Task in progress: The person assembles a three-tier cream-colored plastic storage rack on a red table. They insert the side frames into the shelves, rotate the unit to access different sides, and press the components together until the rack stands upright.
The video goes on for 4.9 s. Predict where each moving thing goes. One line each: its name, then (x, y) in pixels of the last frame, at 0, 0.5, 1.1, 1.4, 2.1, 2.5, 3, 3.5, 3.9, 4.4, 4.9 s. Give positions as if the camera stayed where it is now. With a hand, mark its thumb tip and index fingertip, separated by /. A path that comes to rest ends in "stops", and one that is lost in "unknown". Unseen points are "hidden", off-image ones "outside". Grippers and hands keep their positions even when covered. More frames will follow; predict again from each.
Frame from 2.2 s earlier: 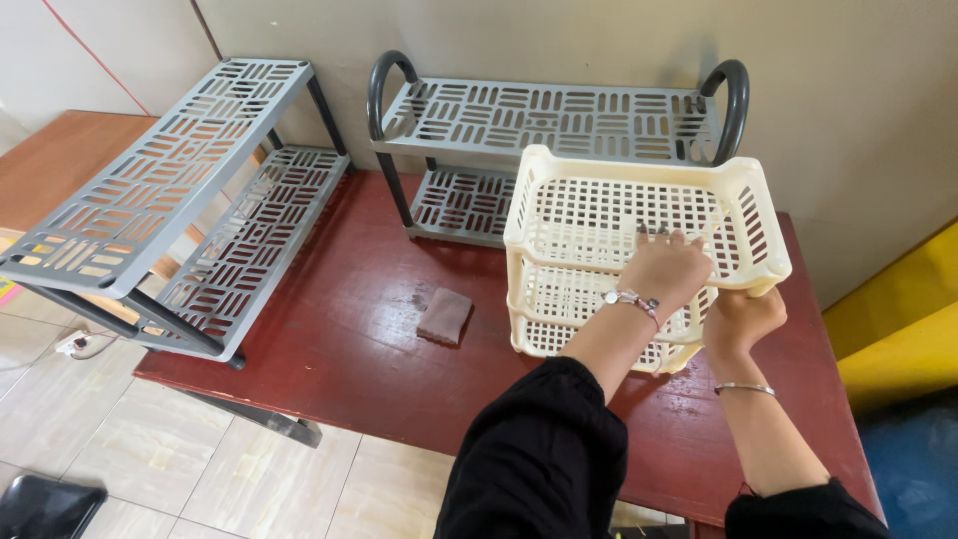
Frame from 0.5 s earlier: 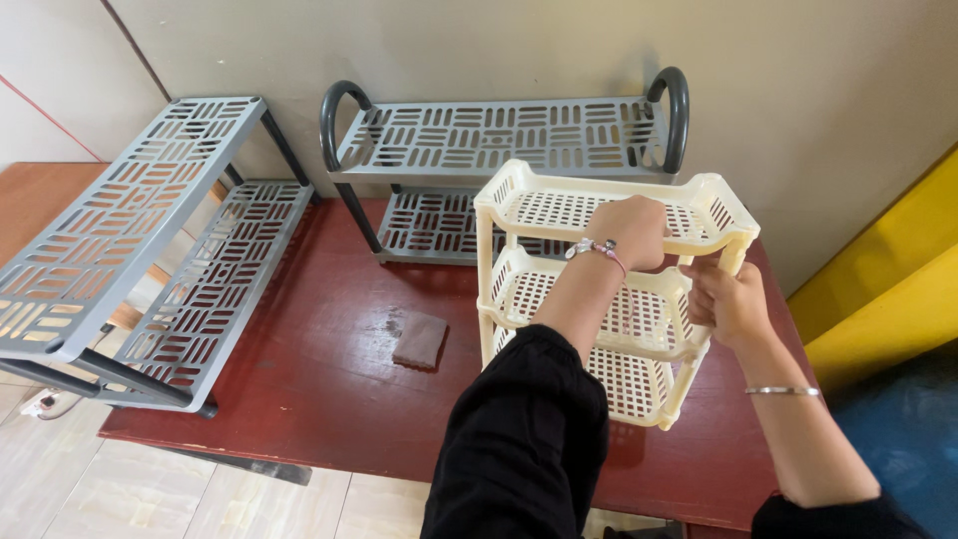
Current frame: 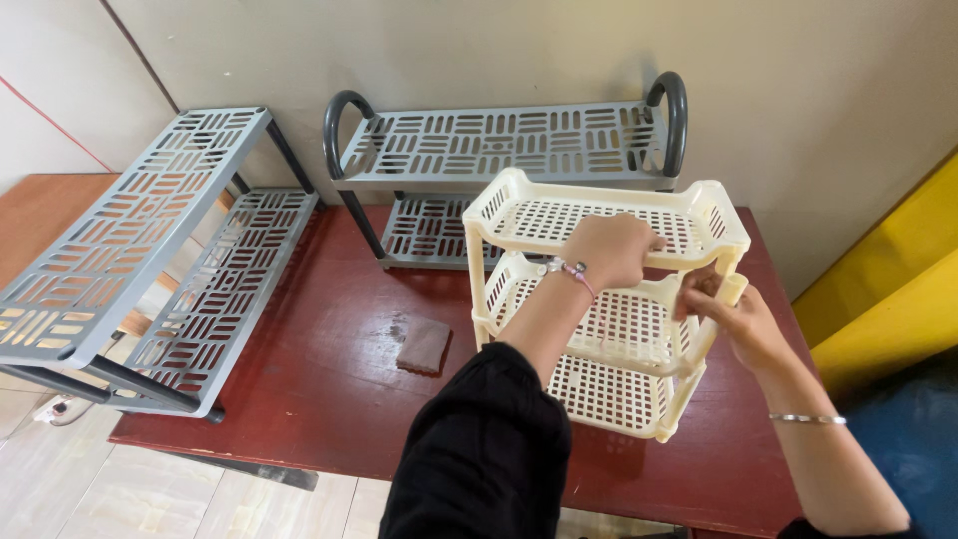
cream three-tier plastic rack: (599, 296) (565, 309) (513, 263) (493, 274) (470, 284) (479, 276) (483, 273) (475, 264) (482, 265) (489, 273) (502, 264)
left hand: (635, 257)/(666, 249) (585, 279)/(616, 270) (479, 287)/(522, 262) (513, 272)/(528, 267) (572, 299)/(555, 285) (595, 287)/(574, 286) (565, 321)/(586, 261) (547, 265)/(569, 243) (542, 278)/(565, 246) (538, 277)/(547, 245) (541, 277)/(550, 246)
right hand: (697, 295)/(690, 286) (681, 265)/(681, 229) (615, 277)/(613, 243) (591, 299)/(586, 273) (549, 325)/(541, 312) (560, 298)/(559, 305) (559, 302)/(554, 290) (538, 292)/(534, 281) (545, 288)/(546, 302) (546, 286)/(546, 295) (548, 288)/(554, 300)

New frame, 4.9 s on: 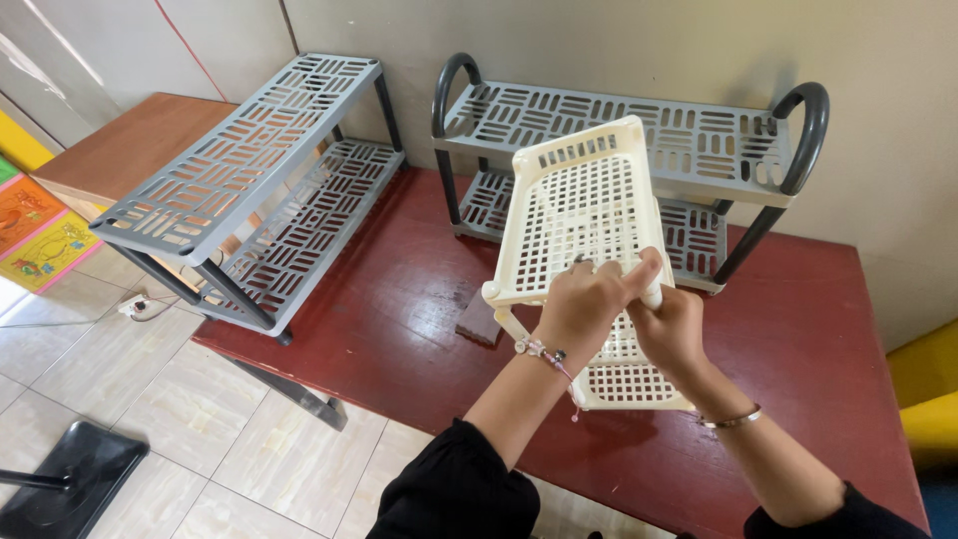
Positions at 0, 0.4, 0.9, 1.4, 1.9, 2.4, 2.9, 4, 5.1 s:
cream three-tier plastic rack: (590, 262) (605, 268) (613, 273) (612, 282) (586, 261) (579, 263) (584, 268) (607, 281) (617, 290)
left hand: (634, 282)/(653, 251) (638, 281)/(660, 249) (638, 282)/(677, 256) (588, 278)/(621, 292) (472, 235)/(498, 214) (664, 332)/(677, 258) (639, 319)/(685, 284) (680, 281)/(710, 267) (685, 282)/(727, 273)
right hand: (629, 295)/(632, 309) (637, 302)/(641, 310) (652, 332)/(674, 357) (674, 346)/(694, 326) (676, 274)/(674, 267) (650, 316)/(643, 310) (640, 324)/(642, 316) (682, 318)/(689, 316) (711, 329)/(721, 327)

